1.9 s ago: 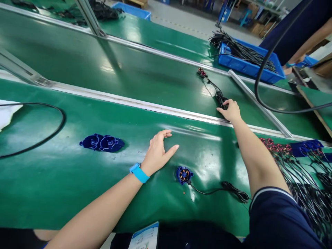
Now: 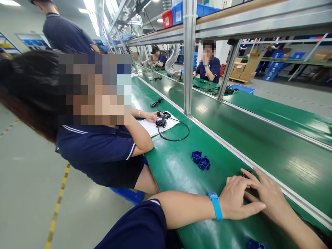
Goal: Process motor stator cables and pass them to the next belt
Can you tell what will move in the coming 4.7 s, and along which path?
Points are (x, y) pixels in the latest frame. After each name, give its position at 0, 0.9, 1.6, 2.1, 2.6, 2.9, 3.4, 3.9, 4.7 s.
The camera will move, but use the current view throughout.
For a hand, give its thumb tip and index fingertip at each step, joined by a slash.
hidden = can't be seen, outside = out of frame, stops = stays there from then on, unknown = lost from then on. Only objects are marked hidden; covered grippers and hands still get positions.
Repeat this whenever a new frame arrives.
pair of stators with bundled black cables: (293, 211) (302, 218) stops
blue housing with stator and cable: (255, 245) (255, 245) outside outside stops
blue plastic motor housing: (204, 164) (204, 164) (204, 164) (212, 175) (220, 185) (228, 202) (232, 205) (246, 236) outside
left hand: (272, 212)/(260, 190) (273, 229)/(264, 225) outside unknown
right hand: (244, 188)/(242, 172) outside outside outside outside outside outside/(281, 241) outside/(285, 248) outside

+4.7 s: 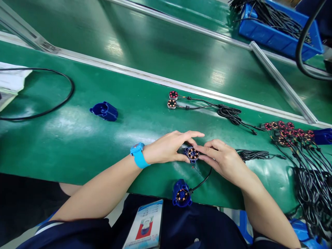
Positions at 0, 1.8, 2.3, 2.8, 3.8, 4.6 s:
blue plastic motor housing: (191, 154) (190, 155) (194, 152) (195, 145) (191, 143) (191, 143)
copper-wound stator with black cable: (192, 154) (191, 154) (194, 152) (196, 145) (190, 143) (190, 143)
left hand: (191, 163)/(204, 136) (200, 160)/(201, 145) (201, 159)/(199, 143) (201, 158)/(194, 142) (189, 149)/(191, 142) (189, 146)/(191, 141)

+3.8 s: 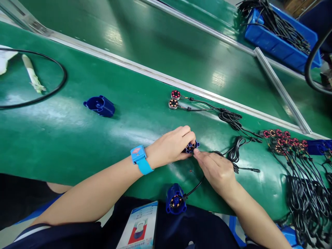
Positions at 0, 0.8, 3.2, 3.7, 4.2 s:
blue plastic motor housing: (191, 147) (191, 146) (193, 140) (193, 140) (191, 148)
left hand: (188, 152)/(191, 145) (189, 150)/(191, 144) (199, 152)/(200, 154) (201, 155)/(200, 152) (195, 158)/(196, 137)

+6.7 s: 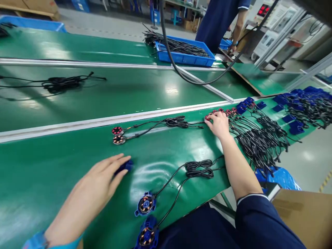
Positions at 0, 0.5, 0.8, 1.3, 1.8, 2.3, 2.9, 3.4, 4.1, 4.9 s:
blue plastic motor housing: (124, 166) (131, 174) (133, 175) (137, 176) (144, 171) (141, 172) (145, 172) (145, 168) (146, 169) (144, 172)
red stator with black cable: (209, 118) (196, 110) (138, 173) (139, 175) (143, 170) (140, 173) (144, 172) (143, 169) (144, 170) (140, 173)
left hand: (125, 172)/(127, 159) (139, 180)/(139, 155) (149, 184)/(143, 149) (150, 183)/(145, 169) (155, 180)/(146, 174) (157, 178)/(147, 170) (155, 180)/(155, 168) (155, 178)/(147, 169) (156, 180)/(146, 170) (155, 177)/(141, 168)
right hand: (206, 121)/(207, 119) (198, 121)/(196, 114) (152, 173)/(144, 172) (156, 174)/(149, 164) (160, 167)/(157, 161) (160, 163)/(156, 160) (160, 158)/(155, 156) (158, 158)/(154, 156) (157, 158)/(152, 153) (156, 176)/(142, 175)

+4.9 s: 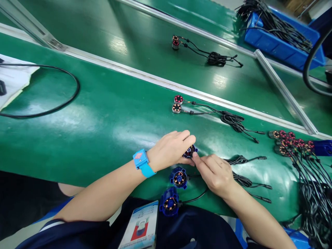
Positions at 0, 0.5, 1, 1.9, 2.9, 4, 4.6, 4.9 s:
pair of stators with bundled black cables: (206, 55) (206, 55) (206, 55) (206, 55) (206, 55) (248, 69) (206, 79) (204, 83)
left hand: (192, 160)/(188, 146) (189, 158)/(189, 146) (186, 156)/(189, 143) (194, 156)/(193, 152) (194, 147)/(188, 127) (181, 115)/(178, 110) (180, 123)/(174, 119) (172, 113)/(171, 102)
right hand: (199, 162)/(191, 154) (196, 163)/(191, 162) (195, 159)/(191, 152) (193, 158)/(201, 149) (213, 139)/(217, 126) (220, 67)/(223, 63) (175, 102)/(173, 91) (207, 89)/(196, 70)

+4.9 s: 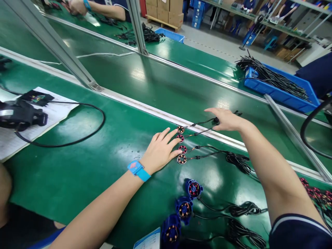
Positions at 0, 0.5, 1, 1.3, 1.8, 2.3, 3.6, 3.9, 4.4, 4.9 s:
red stator with black cable: (195, 188) (195, 188) (195, 188) (195, 188) (195, 188) (195, 188) (195, 190) (194, 192) (195, 195) (195, 191)
pair of stators with bundled black cables: (210, 124) (222, 137) (222, 146) (218, 146) (221, 149) stops
left hand: (181, 151)/(180, 140) (187, 144)/(182, 141) (178, 145)/(178, 145) (181, 150)/(178, 143) (179, 151)/(177, 144) (194, 172)/(192, 171) (195, 202)/(198, 192) (195, 206)/(197, 195) (196, 210)/(197, 198) (195, 202)/(195, 190)
right hand: (213, 128)/(204, 112) (237, 142)/(233, 137) (199, 146)/(198, 142) (188, 145)/(186, 143) (187, 145)/(185, 144) (222, 200)/(220, 195) (200, 202)/(206, 199) (212, 193)/(209, 194) (210, 194)/(208, 191) (206, 203)/(201, 202)

